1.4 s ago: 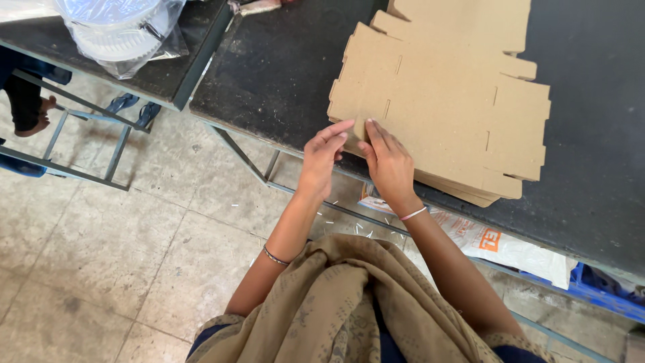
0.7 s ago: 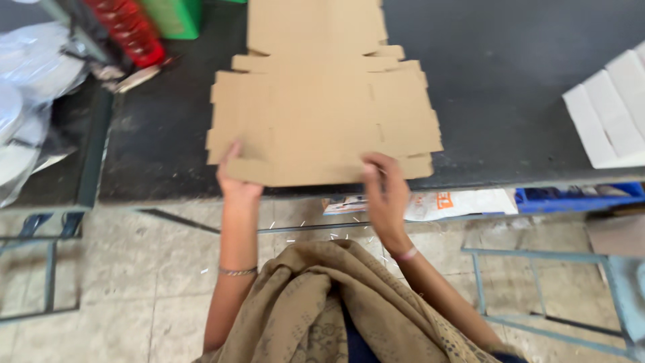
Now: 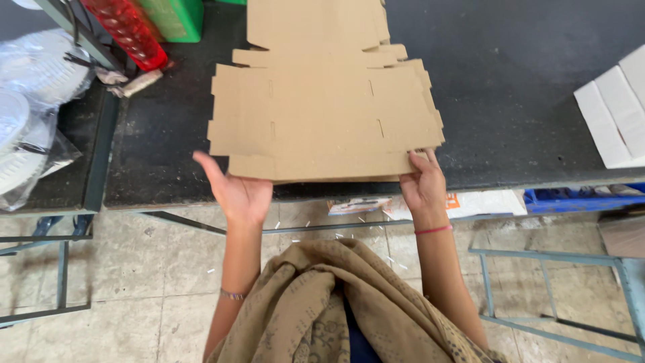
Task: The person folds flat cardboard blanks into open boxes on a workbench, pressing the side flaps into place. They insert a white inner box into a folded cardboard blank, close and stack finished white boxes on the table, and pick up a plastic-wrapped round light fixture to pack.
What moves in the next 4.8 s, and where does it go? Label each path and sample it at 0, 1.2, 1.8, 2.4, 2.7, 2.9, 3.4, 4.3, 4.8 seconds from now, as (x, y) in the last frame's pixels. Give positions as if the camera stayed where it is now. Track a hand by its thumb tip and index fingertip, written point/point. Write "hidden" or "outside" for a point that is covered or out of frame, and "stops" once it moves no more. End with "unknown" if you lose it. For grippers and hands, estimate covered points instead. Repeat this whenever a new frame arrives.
brown and white cardboard box blank: (324, 109) (340, 104) (335, 114) (333, 113) (324, 108) (326, 108) (327, 111) (340, 117) (338, 113)
left hand: (210, 156)/(243, 134) (283, 51)/(282, 60) (310, 72)/(310, 69) (235, 49)/(253, 60) (256, 191)/(254, 174) (307, 204)/(299, 180) (267, 164)/(267, 140) (270, 44)/(298, 56) (262, 59)/(289, 60)
right hand: (414, 153)/(417, 136) (386, 63)/(384, 68) (353, 79)/(358, 71) (436, 53)/(406, 67) (406, 190)/(403, 180) (344, 215)/(349, 193) (350, 179)/(336, 169) (361, 166)/(354, 162) (362, 161)/(351, 155)

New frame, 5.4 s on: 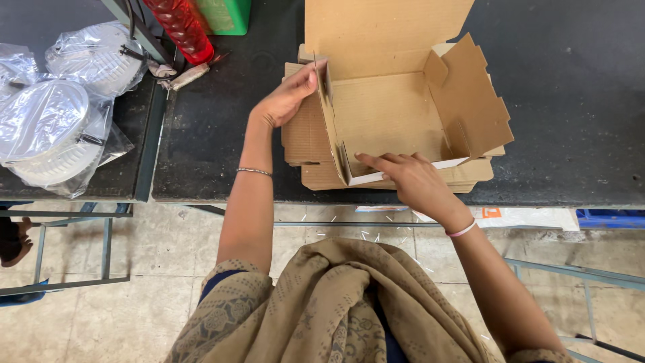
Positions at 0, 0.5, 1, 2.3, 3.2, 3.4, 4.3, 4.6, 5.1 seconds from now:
brown and white cardboard box blank: (388, 116) (395, 121) (391, 126) (401, 104) (371, 113) (369, 114) (365, 109) (367, 110) (392, 94)
left hand: (316, 74)/(328, 63) (350, 104)/(332, 76) (337, 104)/(323, 78) (347, 103)/(352, 91) (380, 168)/(378, 164) (409, 186)/(378, 186) (388, 157)/(380, 149) (391, 159)/(382, 158) (448, 143)/(438, 116)
right hand: (392, 178)/(361, 155) (401, 185)/(369, 175) (383, 188)/(389, 185) (408, 164)/(404, 148) (454, 162)/(440, 137) (453, 159)/(433, 142) (426, 148)/(413, 126) (415, 156)/(409, 137) (439, 121)/(434, 112)

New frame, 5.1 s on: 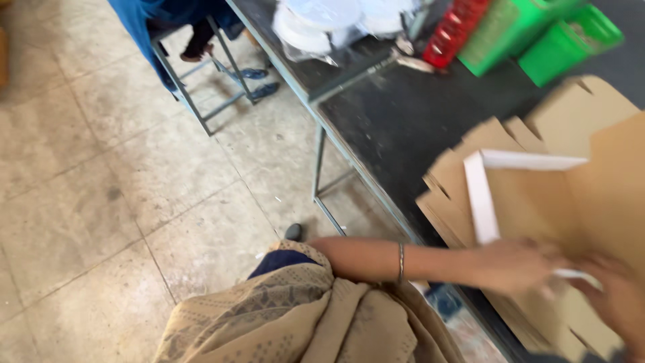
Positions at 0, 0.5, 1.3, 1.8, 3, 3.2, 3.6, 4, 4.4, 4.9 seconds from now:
brown and white cardboard box blank: (539, 217) (540, 217) (540, 217) (531, 229) (545, 233) (559, 233) (551, 228) (594, 226) (638, 195) (638, 195)
plastic-wrapped round light fixture: (322, 12) (324, 10) (498, 157) (574, 239) (537, 227) hidden hidden hidden hidden hidden
left hand: (554, 296)/(564, 270) (310, 5)/(280, 7) (463, 122)/(469, 99) (482, 192)/(499, 174) (569, 152)/(605, 121) (512, 174)/(529, 175) (459, 226)/(503, 191) (533, 178)/(572, 129) (617, 135)/(627, 110) outside/(634, 98)
right hand: (553, 276)/(555, 266) (559, 240)/(559, 236) (533, 204)/(494, 181) (592, 262)/(631, 276) outside (632, 298)/(621, 274) (524, 311)/(579, 279) (644, 305)/outside outside outside

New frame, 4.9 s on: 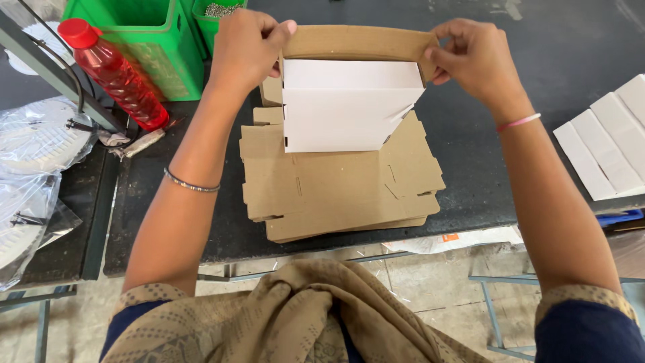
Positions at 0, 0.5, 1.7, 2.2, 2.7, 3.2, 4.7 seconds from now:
brown and white cardboard box blank: (349, 99) (351, 97) (350, 99) (369, 94) (585, 119) outside hidden
left hand: (292, 24)/(277, 51) (293, 35)/(288, 39) (317, 98)/(300, 55) (350, 104)/(327, 71) (566, 141)/(607, 97) outside (273, 194)/(248, 175)
right hand: (430, 50)/(431, 42) (426, 67)/(434, 49) (358, 194)/(359, 193) (329, 141)/(332, 134) (437, 277)/(432, 266) (518, 313)/(509, 297) (429, 192)/(425, 184)

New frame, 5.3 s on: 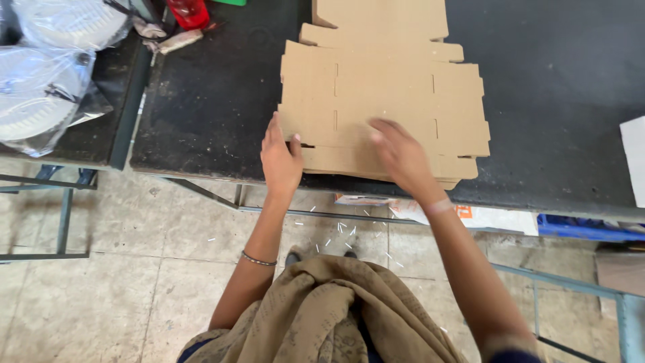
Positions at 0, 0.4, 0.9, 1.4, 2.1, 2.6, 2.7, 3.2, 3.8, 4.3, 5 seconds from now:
brown and white cardboard box blank: (383, 106) (387, 99) (387, 99) (387, 99) (387, 99) (387, 99) (387, 99) (380, 101) (377, 101) (369, 124) (372, 115)
left hand: (296, 135)/(274, 113) (296, 134)/(273, 112) (288, 133)/(272, 117) (282, 137)/(274, 127) (281, 144)/(282, 128) (283, 144)/(281, 133) (281, 144)/(280, 133) (277, 150)/(278, 133) (294, 129)/(307, 129) (261, 149)/(267, 144) (371, 155)/(358, 125)
right hand: (374, 139)/(374, 124) (342, 96)/(337, 88) (331, 92)/(338, 87) (334, 81)/(335, 77) (351, 77)/(346, 70) (347, 80)/(350, 75) (343, 82)/(346, 78) (308, 174)/(302, 142) (314, 169)/(307, 138) (469, 181)/(453, 166) (375, 153)/(384, 134)

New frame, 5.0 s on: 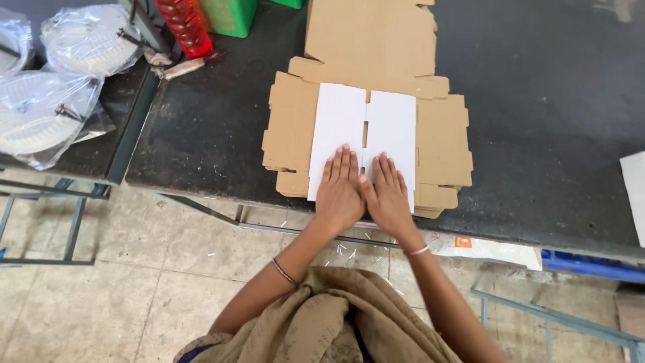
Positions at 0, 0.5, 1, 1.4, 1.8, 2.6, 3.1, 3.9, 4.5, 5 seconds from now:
brown and white cardboard box blank: (365, 141) (371, 132) (356, 146) (356, 144) (360, 142) (352, 130) (353, 131) (368, 129) (368, 139) (372, 144)
left hand: (362, 180)/(350, 151) (322, 78)/(321, 80) (345, 109)/(346, 93) (324, 50)/(328, 74) (260, 77)/(276, 85) (326, 215)/(329, 190) (323, 211)/(320, 195) (290, 66)/(302, 65) (302, 63)/(318, 76) (326, 93)/(327, 94)
right hand: (366, 178)/(377, 160) (427, 97)/(420, 99) (383, 112)/(390, 93) (406, 73)/(397, 88) (494, 103)/(456, 112) (360, 237)/(363, 217) (348, 226)/(349, 203) (379, 190)/(373, 183) (377, 191)/(368, 184) (351, 200)/(327, 175)

